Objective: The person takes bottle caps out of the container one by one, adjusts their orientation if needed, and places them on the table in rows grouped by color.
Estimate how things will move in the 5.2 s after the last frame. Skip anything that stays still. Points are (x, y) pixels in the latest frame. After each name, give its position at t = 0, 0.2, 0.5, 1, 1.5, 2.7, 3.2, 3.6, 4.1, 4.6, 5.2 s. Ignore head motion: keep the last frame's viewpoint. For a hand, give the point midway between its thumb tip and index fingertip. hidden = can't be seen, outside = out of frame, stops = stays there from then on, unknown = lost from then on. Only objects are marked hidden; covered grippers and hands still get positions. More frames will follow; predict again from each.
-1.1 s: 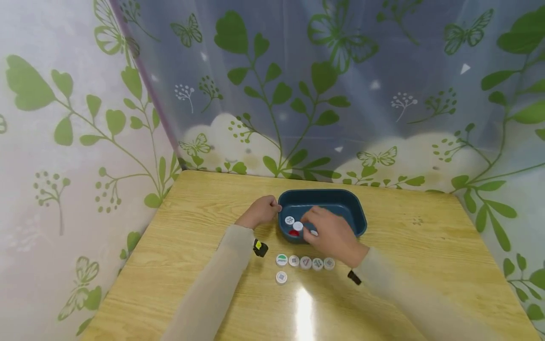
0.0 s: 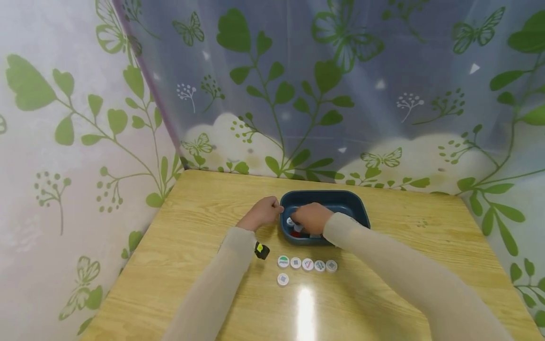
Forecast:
plain white bottle cap: (298, 227) (300, 228) (301, 229) hidden hidden (296, 280) (294, 282) (297, 278) stops
right hand: (299, 226) (300, 224) (299, 227) (298, 223) (303, 224) (298, 277) (295, 279) (288, 296) (297, 292) (299, 286) (335, 228)

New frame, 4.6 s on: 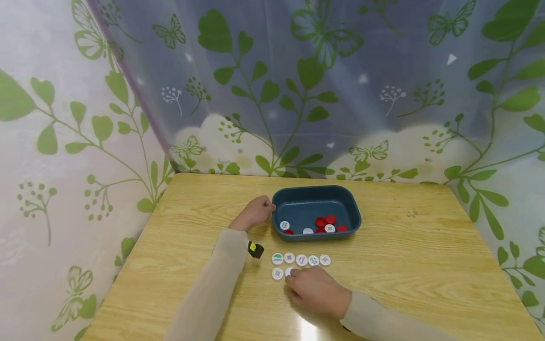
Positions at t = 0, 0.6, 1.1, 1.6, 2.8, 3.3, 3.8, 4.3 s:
white bottle cap with gray print: (330, 228) (328, 222) (327, 218) (329, 218) (327, 212) (320, 262) (305, 283) (303, 276)
right hand: (293, 282) (327, 224) (325, 215) (325, 217) (323, 210) (312, 256) (305, 278) (303, 274)

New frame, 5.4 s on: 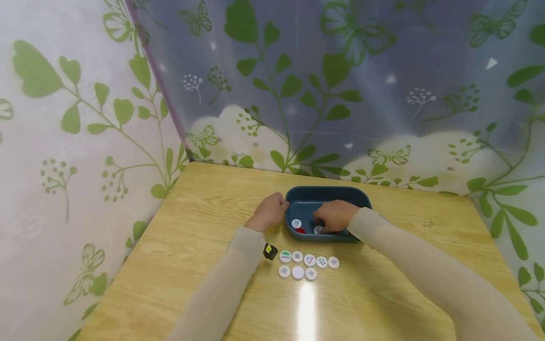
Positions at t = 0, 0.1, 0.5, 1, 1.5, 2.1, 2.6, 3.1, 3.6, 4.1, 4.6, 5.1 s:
white bottle cap with square code: (318, 230) (319, 228) (315, 227) (314, 227) (323, 214) (331, 286) (328, 282) (324, 276) stops
right hand: (316, 227) (316, 226) (312, 228) (309, 226) (318, 215) (329, 282) (327, 282) (324, 280) (324, 273) (313, 225) (300, 221) (299, 219)

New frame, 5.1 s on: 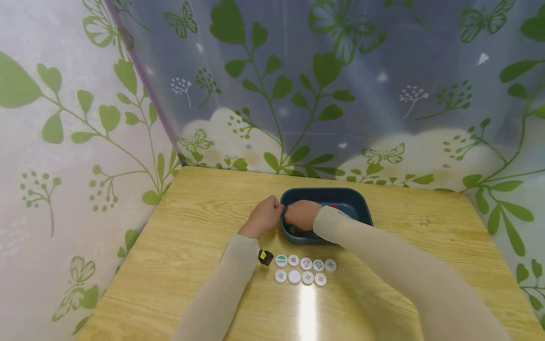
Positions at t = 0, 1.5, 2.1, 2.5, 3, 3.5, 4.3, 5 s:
white bottle cap with teal lettering: hidden (296, 210) (341, 286) (338, 283) (334, 278) stops
right hand: (294, 222) (298, 214) (339, 282) (341, 283) (339, 280) (343, 227) (329, 217) (327, 217)

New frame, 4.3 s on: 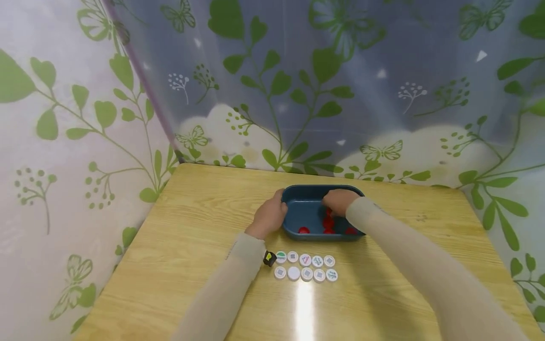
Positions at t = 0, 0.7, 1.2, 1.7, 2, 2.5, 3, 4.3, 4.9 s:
red bottle cap: (330, 212) (328, 214) (327, 212) (308, 208) (290, 301) (286, 297) (280, 287) stops
right hand: (328, 214) (326, 213) (324, 213) (305, 226) (292, 292) (292, 303) (290, 298) (314, 232) (323, 221)

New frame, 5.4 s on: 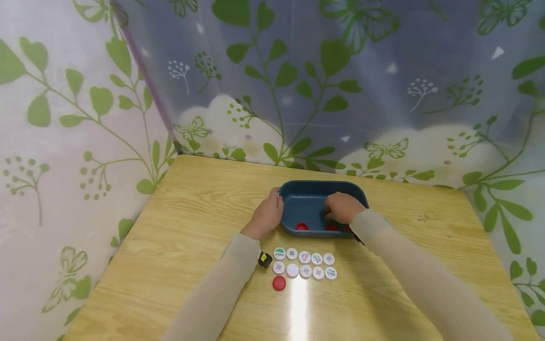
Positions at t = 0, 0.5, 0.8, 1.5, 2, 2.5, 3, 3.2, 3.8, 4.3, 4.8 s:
red bottle cap: hidden (327, 215) (327, 214) (326, 214) (316, 249) (303, 294) (298, 292) (293, 287) stops
right hand: (326, 217) (324, 216) (324, 215) (324, 214) (326, 208) (304, 287) (300, 292) (297, 292) (296, 291) (326, 220) (347, 225)

